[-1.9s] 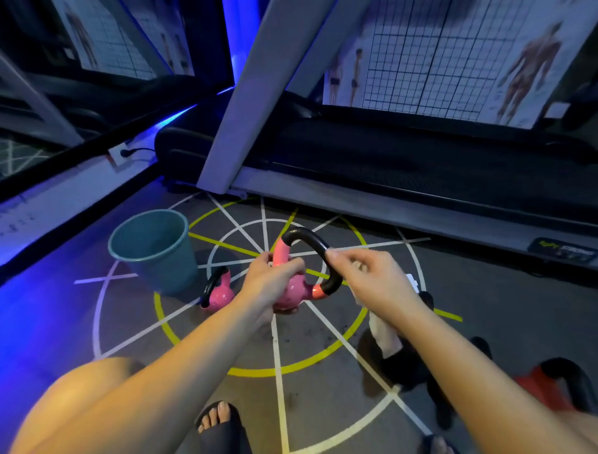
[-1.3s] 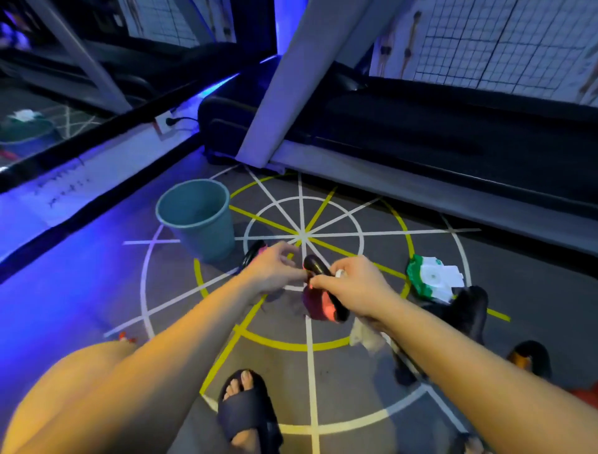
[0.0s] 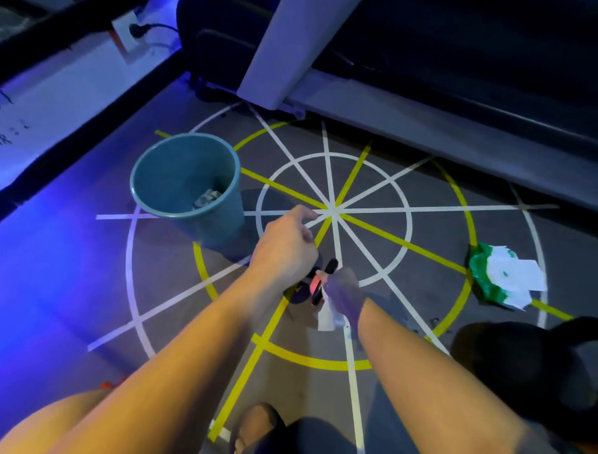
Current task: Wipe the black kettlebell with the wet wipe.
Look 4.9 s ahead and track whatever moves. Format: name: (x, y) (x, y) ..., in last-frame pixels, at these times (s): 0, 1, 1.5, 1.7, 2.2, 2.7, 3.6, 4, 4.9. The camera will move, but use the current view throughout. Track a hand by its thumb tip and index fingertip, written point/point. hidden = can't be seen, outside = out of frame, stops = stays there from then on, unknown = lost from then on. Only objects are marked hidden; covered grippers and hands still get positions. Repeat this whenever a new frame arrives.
small pink kettlebell with black handle: (319, 285) (334, 293) stops
white wet wipe: (329, 315) outside outside outside hidden hidden outside (562, 400) (548, 399)
black kettlebell: (528, 370) (528, 370) (528, 370) (528, 370) (549, 380) (529, 382) (497, 360) (479, 359) (481, 359)
left hand: (300, 235)/(315, 214) outside outside outside outside (558, 393)/(545, 376) (554, 377)/(536, 359) (505, 351)/(505, 335) (465, 332)/(491, 286)
right hand: (318, 269)/(323, 281) outside outside outside outside outside/(592, 353) (564, 344)/(538, 324) (539, 353)/(542, 341) (519, 348)/(527, 310)

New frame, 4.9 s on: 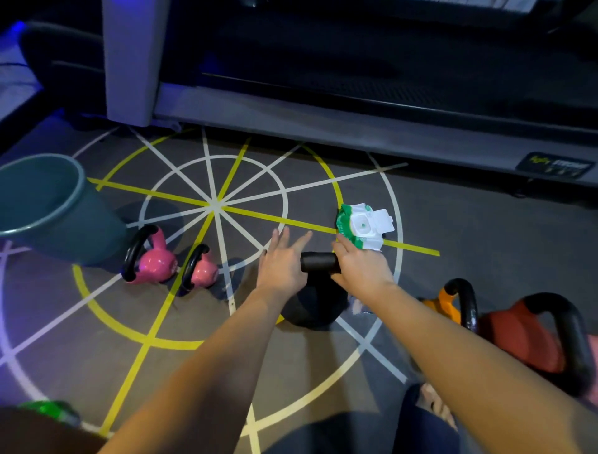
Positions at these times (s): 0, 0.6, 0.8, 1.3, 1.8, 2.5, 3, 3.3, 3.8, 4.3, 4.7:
white wet wipe: (358, 305) (346, 273) (328, 274) (333, 256) (324, 221) (311, 249) (317, 253) (331, 235) (332, 249) (329, 246) (328, 239)
black kettlebell: (316, 291) (309, 318) stops
left hand: (295, 271)/(307, 228) (305, 245)/(300, 215) (347, 219)/(348, 234) (312, 228)/(328, 238) (314, 163)/(318, 218) (283, 216)/(253, 167) (292, 232)/(284, 233) (293, 206)/(288, 215) (313, 225)/(302, 228) (307, 231)/(304, 217) (302, 217)/(299, 212)
right hand: (332, 271)/(336, 239) (329, 222)/(330, 233) (336, 195)/(328, 177) (376, 201)/(369, 198) (347, 215)/(328, 228) (356, 238)/(379, 189) (359, 238)/(360, 237) (380, 205)/(383, 231) (365, 236)/(361, 227) (367, 226)/(359, 220) (366, 210)/(358, 219)

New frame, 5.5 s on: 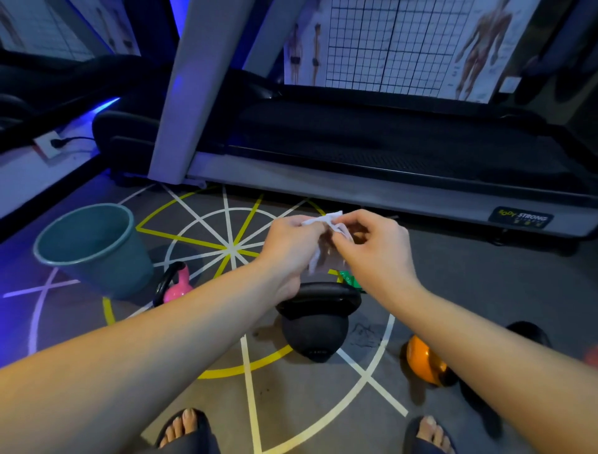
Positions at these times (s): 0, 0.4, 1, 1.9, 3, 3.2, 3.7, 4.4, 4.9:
white wet wipe: (324, 232) (314, 234) (324, 239) (335, 248) (324, 236) (331, 231) (332, 246) (330, 256) (331, 262)
left hand: (325, 230)/(337, 227) (304, 221)/(317, 219) (311, 221)/(316, 229) (333, 245)/(326, 254) (302, 232)/(309, 226) (304, 231)/(312, 223) (299, 239)/(307, 235) (315, 245)/(318, 217) (316, 246)/(313, 241)
right hand: (337, 231)/(332, 224) (317, 238)/(316, 227) (342, 224)/(341, 223) (351, 234)/(345, 229) (350, 234)/(345, 227) (358, 233)/(348, 221) (367, 244)/(348, 237) (343, 238)/(340, 226) (342, 250)/(340, 262)

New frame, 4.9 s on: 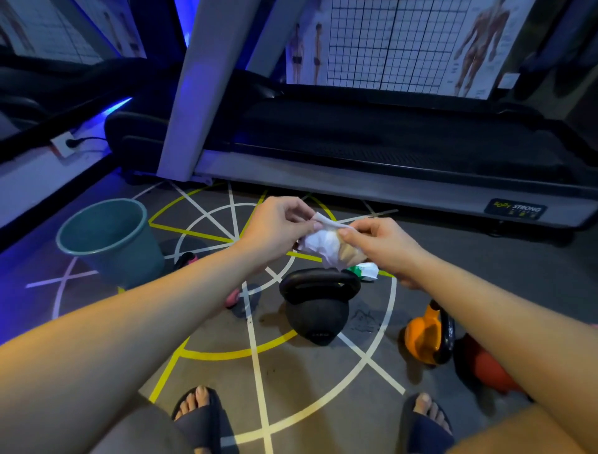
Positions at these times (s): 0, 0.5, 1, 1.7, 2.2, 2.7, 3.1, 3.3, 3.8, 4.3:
white wet wipe: (330, 242) (334, 248) (381, 278) (354, 301) (357, 289) (351, 299) (361, 292) (352, 304) (349, 263) (375, 280)
black kettlebell: (318, 306) (318, 306) (318, 306) (330, 296) stops
left hand: (317, 227)/(314, 223) (333, 228)/(325, 229) (290, 265)/(288, 269) (336, 262)/(326, 263) (335, 261)/(323, 269) (336, 262)/(320, 273) (336, 262)/(320, 273) (335, 262)/(319, 274) (326, 256)/(323, 254) (323, 258)/(320, 253)
right hand: (340, 231)/(338, 241) (330, 241)/(338, 245) (379, 271)/(382, 269) (359, 295)/(353, 290) (366, 289)/(363, 275) (357, 295)/(351, 285) (372, 285)/(368, 273) (360, 296)/(356, 283) (357, 269)/(355, 254) (382, 285)/(382, 269)

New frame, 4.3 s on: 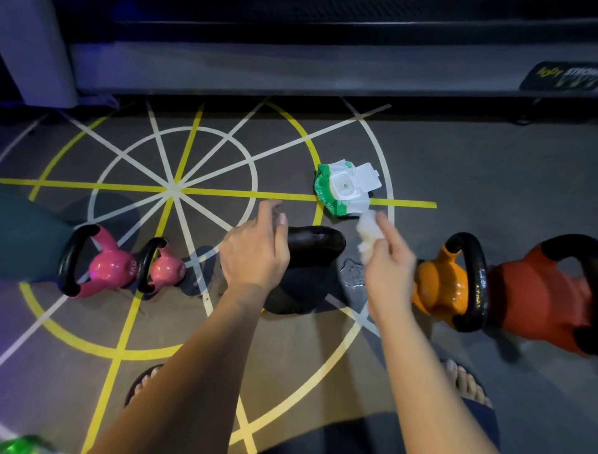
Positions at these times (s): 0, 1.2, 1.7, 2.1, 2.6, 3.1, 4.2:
white wet wipe: (368, 234) (330, 228) (253, 233) (333, 197) (246, 241) (316, 195) (218, 234)
black kettlebell: (299, 271) (279, 274) (296, 269) (277, 276) (276, 280) (254, 286) (240, 298)
left hand: (279, 216)/(276, 205) (227, 215)/(237, 214) (254, 235)/(257, 234) (227, 229)/(253, 227) (216, 248)/(232, 248) (216, 273)/(226, 258) (197, 283)/(203, 265)
right hand: (380, 241)/(378, 213) (314, 242)/(314, 207) (231, 256)/(225, 233) (339, 229)/(334, 189) (229, 274)/(231, 242) (331, 236)/(324, 185) (252, 249)/(222, 221)

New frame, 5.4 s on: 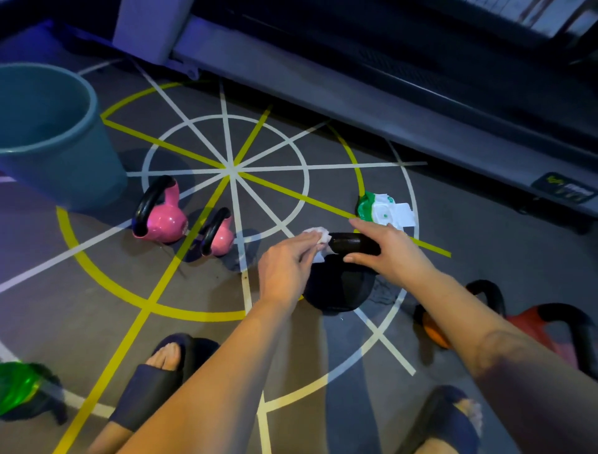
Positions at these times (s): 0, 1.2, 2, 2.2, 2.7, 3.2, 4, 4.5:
white wet wipe: (317, 242) (365, 237) (344, 236) (305, 241) (301, 237) (300, 248) (296, 242) (296, 263)
black kettlebell: (339, 272) (353, 277) (342, 275) (336, 271) stops
left hand: (316, 244)/(321, 232) (360, 242)/(367, 242) (329, 241)/(340, 230) (298, 242)/(303, 239) (298, 236)/(304, 239) (293, 246)/(297, 252) (290, 238)/(291, 244) (293, 259)/(298, 262)
right hand: (346, 261)/(352, 220) (383, 261)/(378, 241) (357, 259)/(363, 224) (356, 257)/(363, 231) (357, 255)/(361, 228) (356, 254)/(358, 227) (360, 251)/(359, 220) (358, 249)/(358, 232)

